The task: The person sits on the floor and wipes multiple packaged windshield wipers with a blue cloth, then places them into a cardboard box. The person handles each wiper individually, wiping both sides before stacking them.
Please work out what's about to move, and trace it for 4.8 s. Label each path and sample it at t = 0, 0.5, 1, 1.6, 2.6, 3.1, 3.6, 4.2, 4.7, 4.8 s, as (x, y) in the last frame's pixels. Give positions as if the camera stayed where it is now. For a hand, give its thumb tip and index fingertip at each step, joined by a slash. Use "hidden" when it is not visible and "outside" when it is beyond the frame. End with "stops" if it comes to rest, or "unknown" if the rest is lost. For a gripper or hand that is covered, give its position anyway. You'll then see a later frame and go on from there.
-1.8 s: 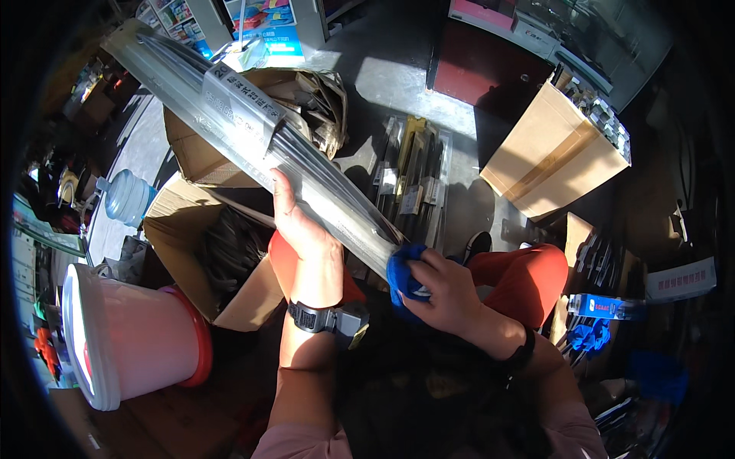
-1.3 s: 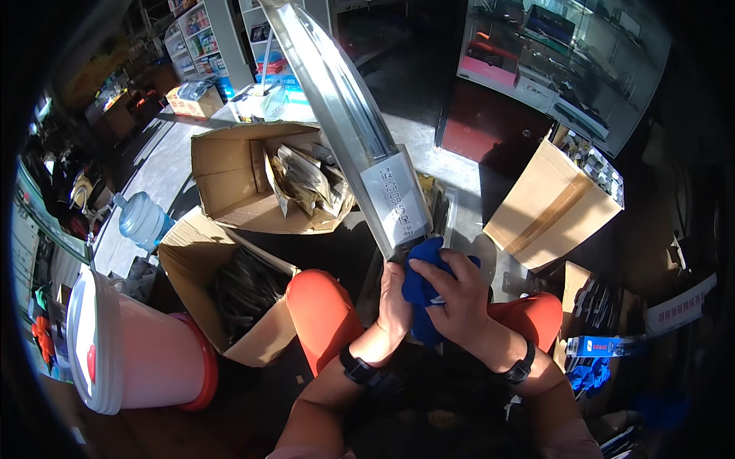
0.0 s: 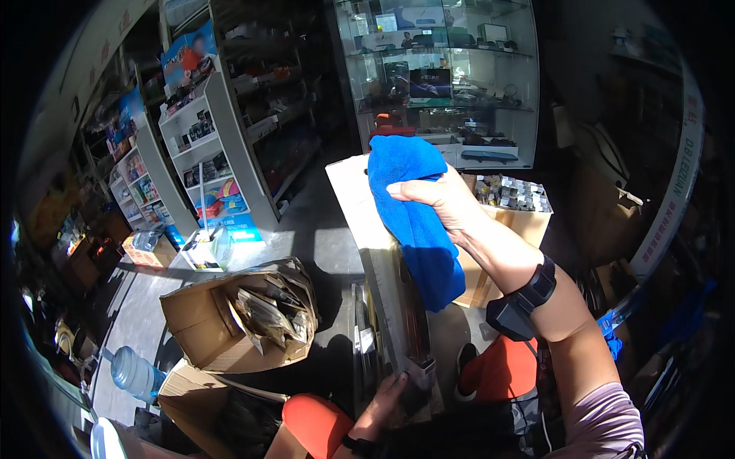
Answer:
blue cloth: (416, 218) (373, 318) (368, 313) (448, 392) (417, 365) (413, 358) (456, 409) (430, 403) (455, 380) (456, 381)
packaged wiper with gray-green card: (404, 316) (383, 333) (370, 348) (334, 354) (341, 335) (361, 331) (333, 331) (336, 322) (343, 310) (367, 310)
left hand: (405, 378)/(410, 370) (386, 319)/(378, 302) (346, 328)/(342, 309) (257, 323)/(265, 319) (257, 288)/(263, 281) (343, 325)/(360, 312) (299, 316)/(317, 307) (301, 316)/(311, 305) (326, 292)/(328, 292) (328, 304)/(342, 300)
right hand: (394, 189)/(387, 160) (383, 338)/(349, 315) (376, 328)/(366, 288) (455, 392)/(445, 378) (412, 390)/(409, 339) (394, 363)/(384, 331) (463, 418)/(448, 400) (441, 417)/(431, 397) (426, 373)/(409, 344) (432, 371)/(413, 354)

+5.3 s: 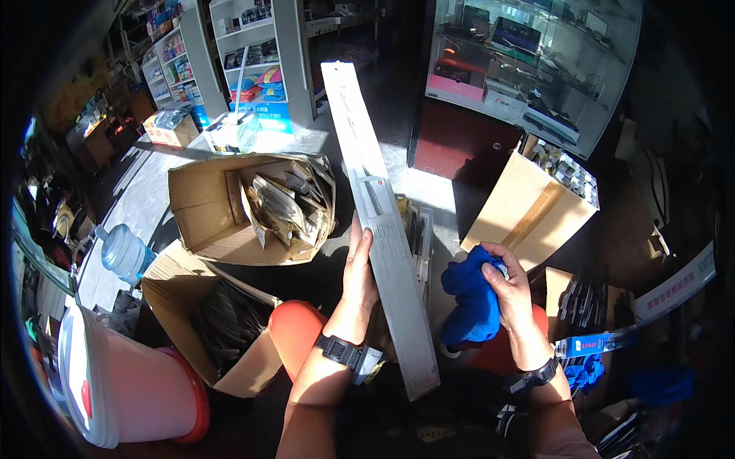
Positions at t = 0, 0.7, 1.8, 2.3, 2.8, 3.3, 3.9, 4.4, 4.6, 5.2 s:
blue cloth: (471, 298) (442, 77) (486, 277) (488, 266) (476, 258) (431, 255) (412, 289) (430, 265) (423, 272) (410, 273)
packaged wiper with gray-green card: (381, 218) (444, 241) (358, 235) (372, 261) (379, 262) (371, 247) stops
left hand: (367, 228)/(367, 207) (426, 268)/(426, 240) (360, 237)/(344, 217) (382, 279)/(364, 255) (386, 283)/(368, 266) (410, 267)/(404, 255) (399, 269)/(399, 263) (334, 231)/(334, 227) (286, 221)/(292, 228) (283, 198)/(292, 204)
right hand: (483, 270)/(478, 247) (441, 79)/(440, 56) (508, 252)/(488, 249) (512, 249)/(497, 242) (503, 245)/(483, 239) (437, 250)/(436, 242) (413, 283)/(409, 280) (443, 244)/(419, 241) (442, 245)/(415, 246) (428, 250)/(408, 254)

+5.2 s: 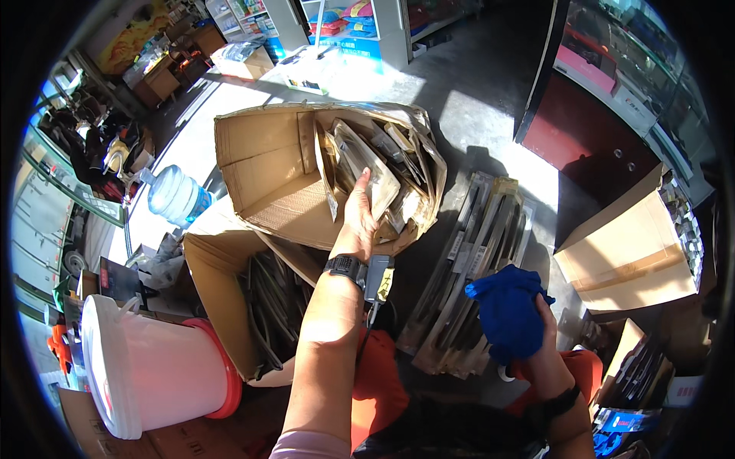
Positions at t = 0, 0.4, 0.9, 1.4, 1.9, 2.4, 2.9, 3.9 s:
blue cloth: (510, 312) (535, 305) (546, 352) (556, 353) (458, 336) (482, 332) (500, 394) (479, 383)
packaged wiper with yellowed card: (365, 170) (409, 234) (421, 263) (418, 265) (413, 259) (401, 267) (408, 270) (389, 242)
left hand: (367, 167)/(378, 176) (457, 284)/(454, 270) (453, 305)/(461, 297) (424, 300)/(458, 297) (432, 303)/(464, 295) (436, 301)/(467, 289) (420, 289)/(442, 269) (419, 337)/(446, 288)
right hand: (542, 294)/(514, 283) (576, 296)/(553, 280) (611, 317)/(595, 312) (594, 398)/(579, 369) (450, 327)/(465, 291) (478, 309)/(484, 291) (508, 380)/(507, 360) (468, 387)/(478, 354)

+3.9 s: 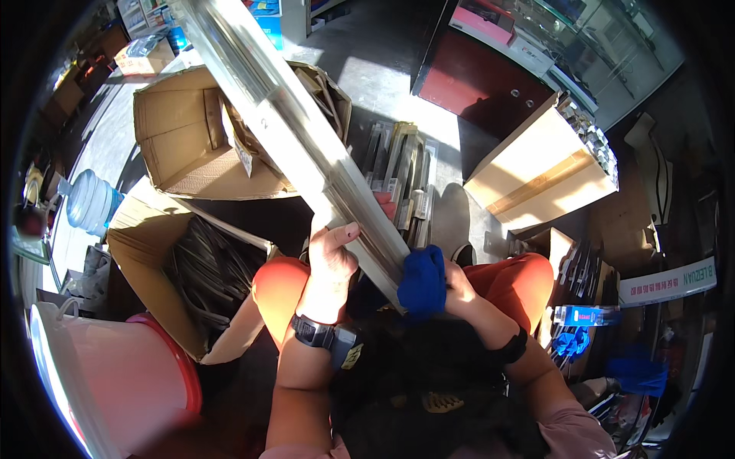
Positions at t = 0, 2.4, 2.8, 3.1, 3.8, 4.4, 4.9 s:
blue cloth: (423, 281) (489, 62) (470, 113) (417, 266) (420, 231) (389, 210) (407, 294)
packaged wiper with yellowed card: (304, 149) (441, 172) (437, 168) (406, 159) (418, 172) (379, 189) (399, 216)
left hand: (351, 227)/(362, 184) (432, 228)/(414, 186) (425, 232)/(406, 193) (414, 207)/(383, 172) (393, 192)/(417, 179) (375, 199)/(365, 175) (391, 200)/(391, 181)
right hand: (413, 288)/(411, 254) (505, 1)/(503, 4) (488, 69)/(485, 68) (428, 238)/(423, 225) (461, 182)/(447, 160) (387, 201)/(392, 155) (421, 265)/(447, 217)

